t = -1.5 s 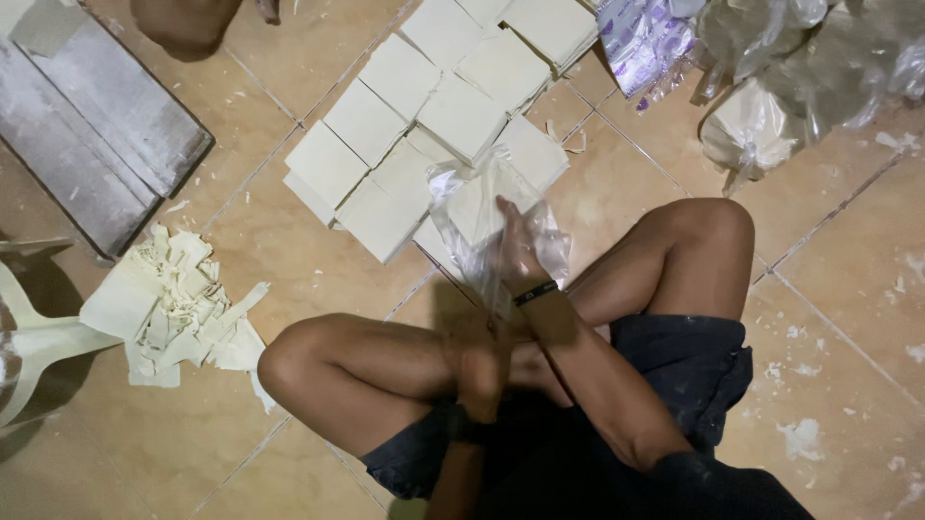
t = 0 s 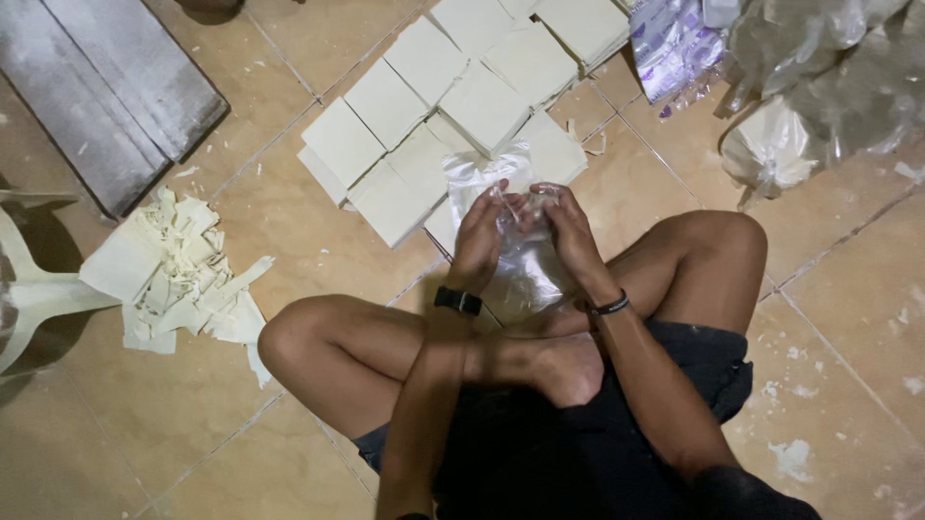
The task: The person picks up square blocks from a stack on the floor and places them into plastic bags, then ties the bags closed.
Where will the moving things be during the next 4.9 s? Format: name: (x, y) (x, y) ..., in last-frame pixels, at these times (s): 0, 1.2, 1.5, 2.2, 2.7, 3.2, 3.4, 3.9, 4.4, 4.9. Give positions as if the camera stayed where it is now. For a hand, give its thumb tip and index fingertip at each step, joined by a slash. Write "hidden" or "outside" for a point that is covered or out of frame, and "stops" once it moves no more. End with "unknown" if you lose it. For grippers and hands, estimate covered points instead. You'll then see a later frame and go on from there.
left hand: (502, 210)/(506, 189) (529, 221)/(532, 219) (524, 216)/(529, 217) (533, 238)/(534, 238) (516, 242)/(510, 254) (504, 265)/(498, 278) (519, 233)/(527, 239) (523, 225)/(520, 215) (530, 236)/(532, 233) (529, 226)/(536, 225)
right hand: (550, 209)/(538, 193) (535, 223)/(543, 203) (538, 227)/(537, 228) (541, 233)/(537, 218) (543, 223)/(538, 225) (570, 209)/(563, 213) (567, 218)/(559, 222) (526, 220)/(522, 224) (527, 213)/(523, 205) (540, 218)/(538, 219)

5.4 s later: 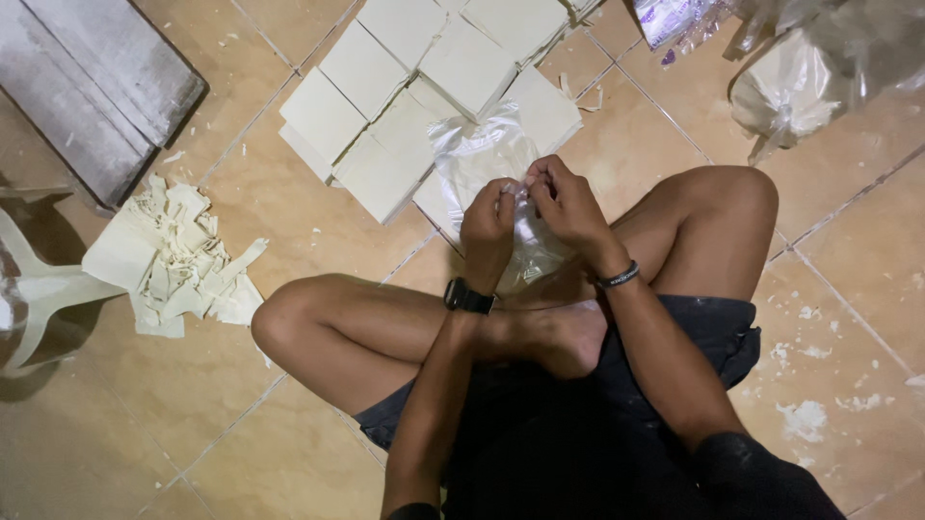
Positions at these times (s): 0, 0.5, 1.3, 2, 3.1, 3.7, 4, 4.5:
clear plastic bag with a stack of square sheets: (491, 170) (495, 170) (495, 178) (492, 178) (492, 171) (502, 175) (550, 178) (833, 72)
left hand: (511, 198)/(519, 196) (516, 192)/(524, 198) (523, 228)/(526, 221) (510, 227)/(512, 221) (501, 216)/(501, 220) (486, 188)/(457, 206) (538, 168)/(515, 175) (849, 42)/(786, 43)
right hand: (533, 187)/(531, 188) (537, 202)/(541, 183) (530, 223)/(522, 220) (522, 217)/(521, 223) (534, 210)/(532, 213) (520, 177)/(540, 186) (574, 184)/(589, 185) (848, 125)/(853, 123)

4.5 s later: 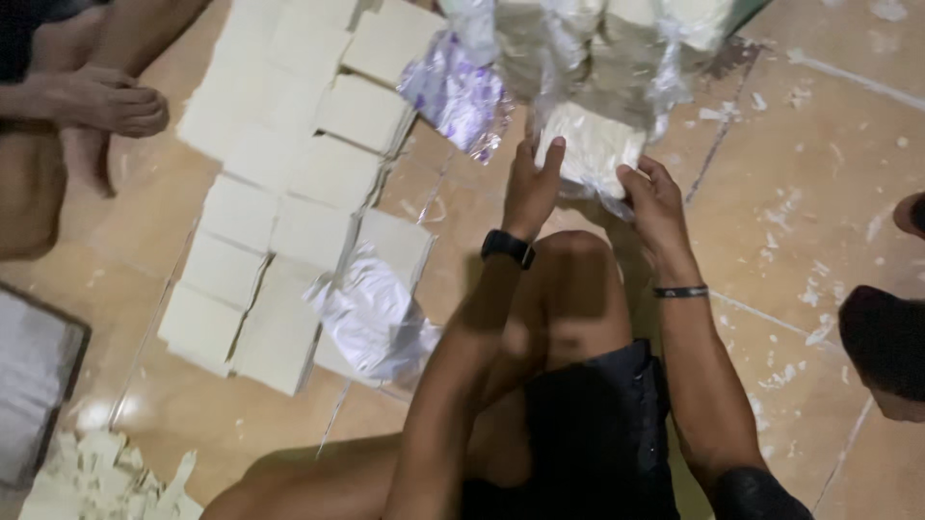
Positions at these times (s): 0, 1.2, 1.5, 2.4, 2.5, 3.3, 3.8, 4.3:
crumpled clear plastic bag: (369, 315) (369, 315) (369, 315) (369, 315) (369, 315) (369, 315) (375, 295) (372, 278)
crumpled clear plastic bag: hidden (421, 367) (450, 266) (445, 244) stops
clear plastic bag: hidden hidden hidden (408, 363) (408, 364) (423, 325) (432, 341) (430, 341)
left hand: (571, 146)/(540, 144) (373, 369)/(331, 357) (362, 371)/(337, 347) (386, 354)/(349, 317) (387, 355)/(351, 316) (379, 335)/(330, 333) (357, 323)/(310, 318) (389, 317)/(366, 296)
right hand: (626, 179)/(634, 169) (421, 347)/(439, 346) (474, 250)/(477, 253) (412, 332)/(407, 327) (418, 352)/(409, 319) (456, 263)/(452, 282) (425, 339)/(441, 303) (401, 321)/(413, 312)

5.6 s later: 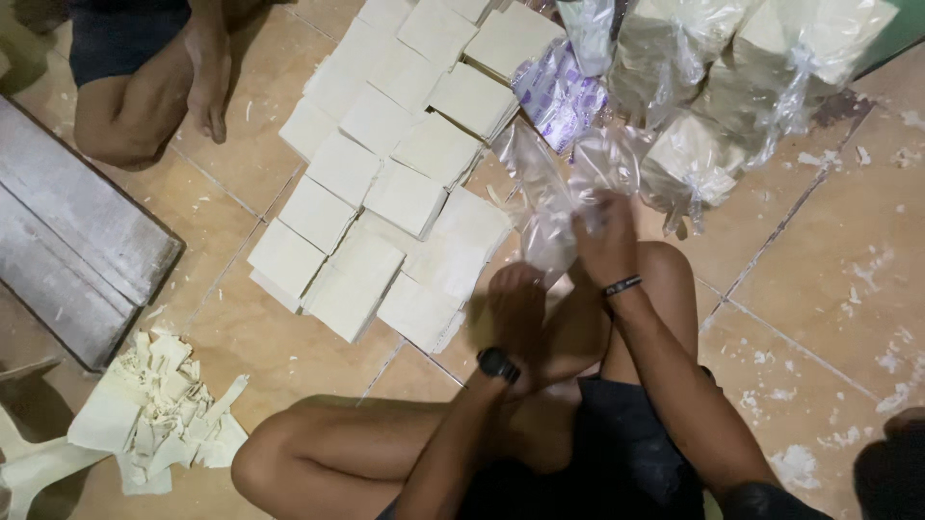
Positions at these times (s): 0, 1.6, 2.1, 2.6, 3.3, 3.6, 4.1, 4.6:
crumpled clear plastic bag: (538, 188) (511, 196) stops
crumpled clear plastic bag: (610, 166) (583, 190) stops
clear plastic bag: (546, 274) (506, 352) (517, 339) (510, 339) (512, 355) (520, 349) (509, 352) (499, 353)
left hand: (538, 283)/(538, 287) (488, 329)/(494, 363) (502, 348)/(511, 357) (494, 345)/(501, 355) (491, 368)/(483, 363) (504, 375)/(501, 370) (496, 365)/(500, 378) (486, 374)/(480, 369)
right hand: (574, 226)/(599, 202) (504, 344)/(517, 337) (518, 327)/(524, 353) (509, 339)/(509, 332) (515, 347)/(524, 356) (521, 360)/(518, 349) (499, 402)/(507, 350) (531, 350)/(525, 343)

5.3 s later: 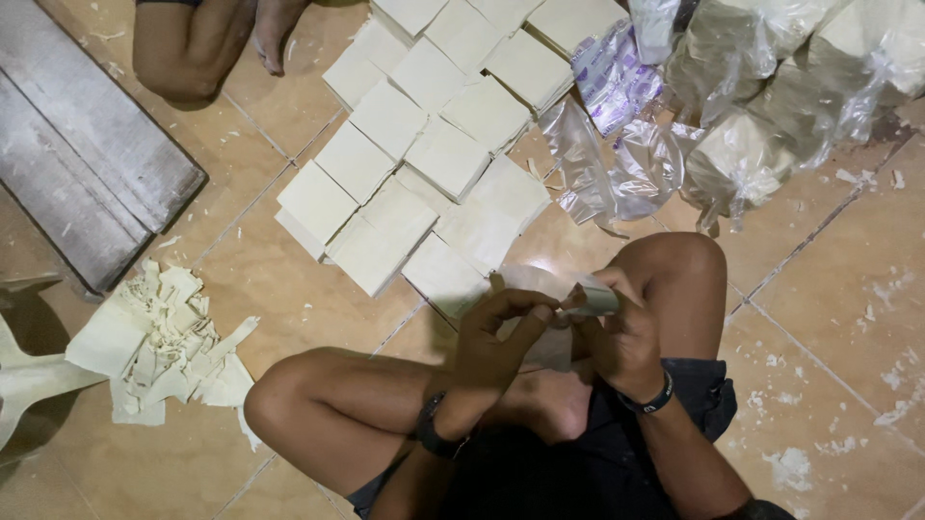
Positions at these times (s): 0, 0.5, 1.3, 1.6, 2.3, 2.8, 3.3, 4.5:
clear plastic bag: (552, 306) (559, 278) (530, 284) (532, 291) (525, 300) (508, 282) (507, 294) (498, 218)
left hand: (547, 311)/(557, 311) (556, 319)/(552, 312) (543, 321)/(538, 319) (540, 325)/(533, 326) (519, 317)/(519, 321) (516, 305)/(494, 300) (465, 284)/(466, 276) (453, 265)/(454, 292)
right hand: (573, 313)/(568, 315) (566, 309)/(570, 307) (552, 316)/(555, 326) (557, 316)/(561, 330) (546, 306)/(547, 314) (546, 298)/(542, 300) (523, 299)/(548, 260) (532, 278)/(571, 227)

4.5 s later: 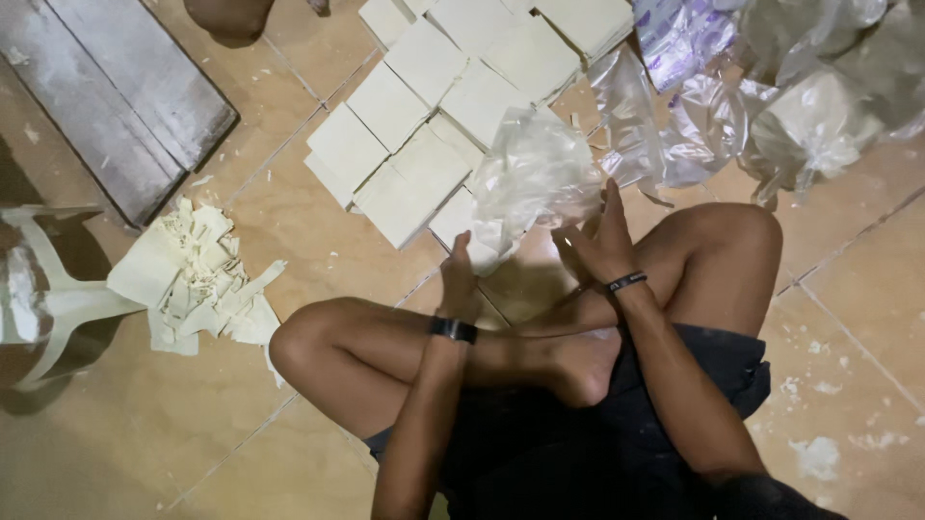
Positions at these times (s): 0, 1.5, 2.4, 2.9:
stack of pale square sheets: (455, 221) (475, 215) (569, 308) (591, 308)
left hand: (488, 220)/(485, 249) (480, 227)/(461, 248) (550, 319)/(515, 295) (529, 237)/(513, 235)
right hand: (568, 241)/(616, 189) (574, 230)/(609, 192) (559, 279)/(538, 283) (589, 293)/(568, 292)

